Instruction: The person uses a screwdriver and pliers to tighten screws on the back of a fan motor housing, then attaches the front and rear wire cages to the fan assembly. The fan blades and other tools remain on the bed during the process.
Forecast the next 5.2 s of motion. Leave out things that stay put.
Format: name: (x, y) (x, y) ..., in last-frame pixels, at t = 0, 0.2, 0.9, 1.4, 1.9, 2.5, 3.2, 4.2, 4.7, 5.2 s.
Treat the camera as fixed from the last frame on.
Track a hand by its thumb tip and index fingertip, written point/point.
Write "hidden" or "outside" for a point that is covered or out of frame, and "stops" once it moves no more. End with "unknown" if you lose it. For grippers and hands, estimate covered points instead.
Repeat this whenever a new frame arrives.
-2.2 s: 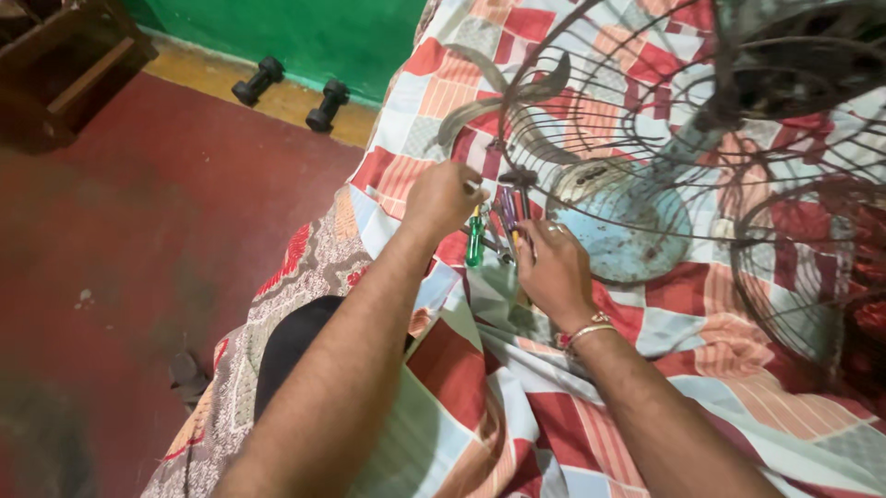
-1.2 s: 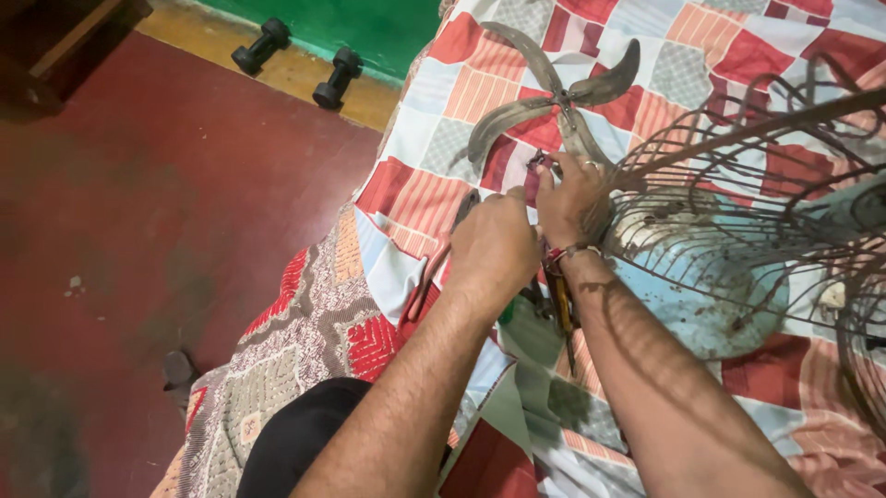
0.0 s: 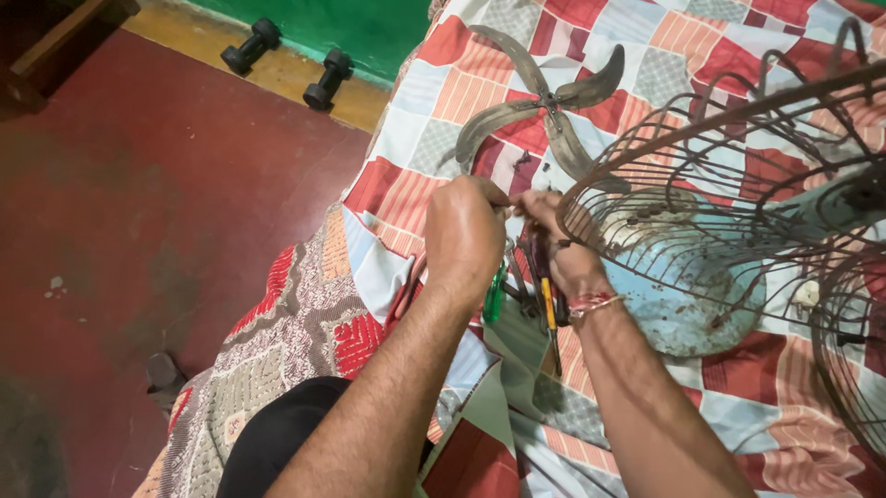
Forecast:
rear wire fan cage: (748, 173) (748, 173) (748, 173) (748, 173) (748, 173) (748, 173) (748, 173) outside outside outside
small dark screw: (523, 160) (523, 160) (519, 163) (532, 202) (571, 294) (624, 418) hidden hidden hidden hidden
left hand: (503, 208)/(505, 200) (507, 203)/(500, 191) (510, 200)/(506, 196) (504, 213)/(499, 208) (569, 322)/(574, 314) (598, 399)/(603, 382) (777, 356)/(759, 319) outside outside outside
right hand: (533, 199)/(522, 203) (550, 172)/(553, 167) (525, 171)/(525, 155) (530, 209)/(536, 194) (632, 365)/(634, 346) (624, 416)/(623, 396) outside outside outside outside

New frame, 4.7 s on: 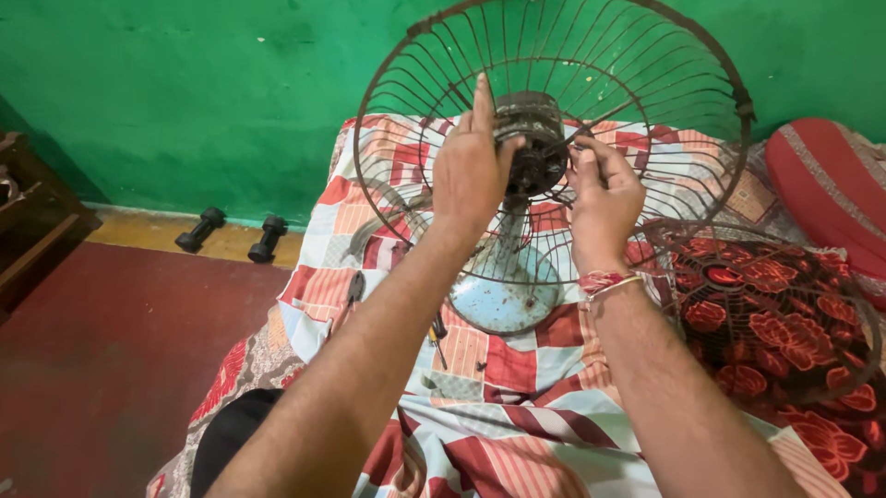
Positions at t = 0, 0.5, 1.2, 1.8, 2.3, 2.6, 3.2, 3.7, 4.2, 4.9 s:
left hand: (522, 144)/(478, 79) (511, 188)/(528, 117) (476, 204)/(514, 131) (487, 190)/(505, 127) (499, 199)/(518, 121) (500, 201)/(507, 122) (502, 183)/(505, 110) (496, 154)/(502, 103) (499, 146)/(480, 145) (501, 153)/(490, 146)

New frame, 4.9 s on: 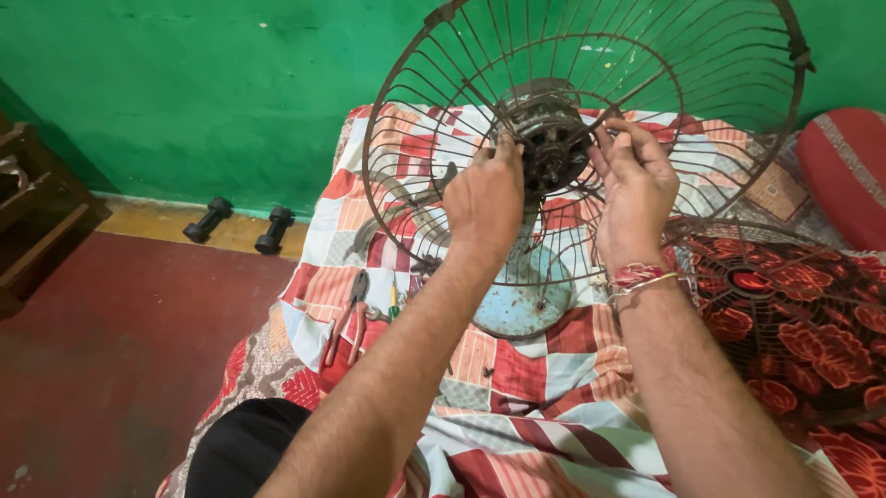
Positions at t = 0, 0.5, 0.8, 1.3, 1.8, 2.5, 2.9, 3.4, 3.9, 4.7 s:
right hand: (623, 136)/(615, 126) (609, 152)/(610, 139) (549, 167)/(551, 149) (536, 150)/(538, 139) (531, 150)/(541, 133) (527, 147)/(539, 146) (524, 141)/(542, 150) (535, 154)/(529, 142) (530, 148)/(534, 138) (532, 148)/(537, 144)

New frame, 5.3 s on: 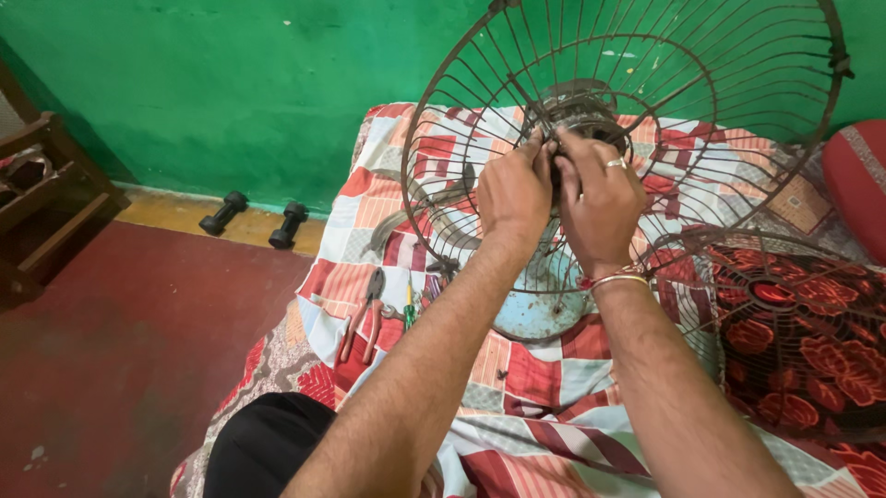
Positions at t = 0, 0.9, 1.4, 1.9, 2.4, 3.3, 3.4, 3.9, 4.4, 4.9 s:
rear wire fan cage: (616, 120) (618, 116) (613, 118) (612, 119) (612, 118) (607, 215) stops
left hand: (548, 143)/(540, 130) (548, 142)/(541, 130) (548, 143)/(539, 131) (546, 143)/(538, 131) (547, 143)/(538, 131) (524, 218)/(522, 194) (509, 255)/(510, 236) (500, 346)/(496, 337) (509, 352)/(507, 341) (508, 321)/(511, 320)
right hand: (561, 159)/(563, 133) (568, 156)/(568, 137) (563, 151)/(571, 148) (569, 158)/(567, 137) (565, 153)/(569, 153) (551, 273)/(559, 263) (542, 303)/(549, 292) (510, 370)/(514, 363) (514, 348)/(513, 339) (514, 333)/(515, 324)

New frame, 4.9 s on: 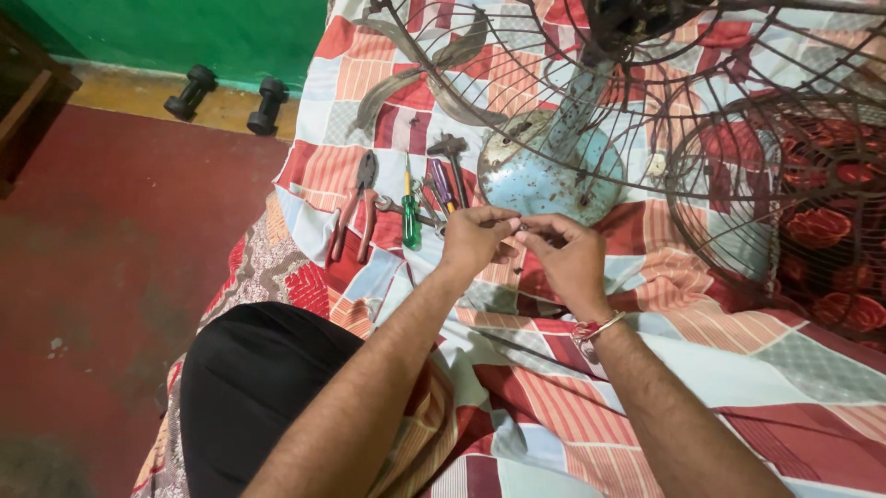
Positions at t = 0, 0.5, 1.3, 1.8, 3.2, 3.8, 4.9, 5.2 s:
rear wire fan cage: (651, 62) (651, 62) outside outside outside outside stops
small metal screw: (519, 227) hidden hidden hidden hidden hidden (665, 9) (669, 5)
left hand: (513, 222)/(517, 220) (523, 124)/(497, 95) (553, 91)/(536, 97) (548, 75)/(542, 101) (596, 36)/(589, 75) (586, 20)/(597, 56) (568, 21)/(602, 48) (573, 20)/(607, 36)
right hand: (522, 236)/(523, 225) (613, 149)/(618, 143) (700, 35)/(717, 22) (706, 12)/outside (687, 4)/(695, 5) outside (674, 14)/outside (673, 8)/outside

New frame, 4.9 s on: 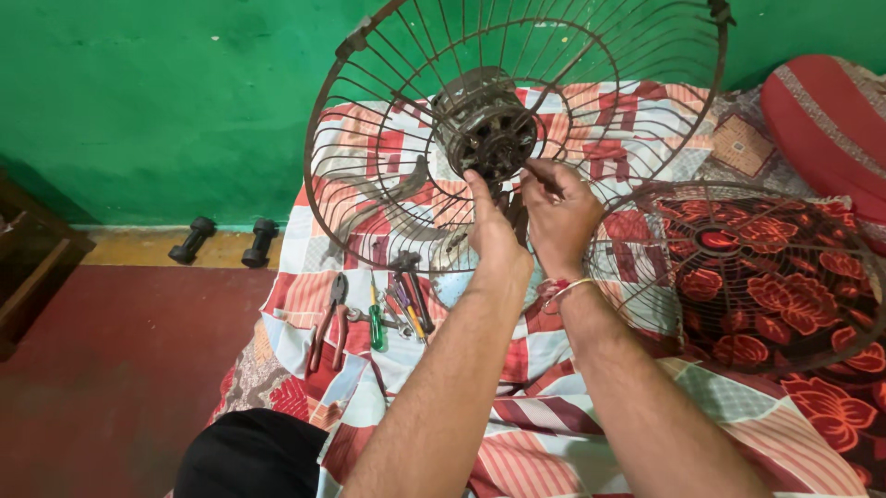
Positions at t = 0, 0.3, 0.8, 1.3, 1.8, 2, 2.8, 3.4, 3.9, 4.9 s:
rear wire fan cage: (512, 111) (515, 110) (511, 113) (517, 108) (513, 114) (511, 116) (530, 115) (521, 135) (532, 106) (498, 138)
left hand: (468, 175)/(502, 184) (470, 176)/(502, 178) (469, 176)/(499, 179) (475, 184)/(502, 193) (480, 198)/(500, 198) (480, 199)/(502, 202) (483, 208)/(497, 212) (557, 144)/(569, 118) (517, 129)/(525, 107) (505, 119)/(499, 112)
right hand: (529, 172)/(534, 162) (528, 168)/(533, 162) (526, 172)/(530, 163) (529, 171)/(532, 162) (531, 165)/(535, 157) (532, 166)/(536, 158) (542, 168)/(547, 167) (569, 175)/(567, 170) (590, 124)/(587, 117) (570, 122)/(564, 115)

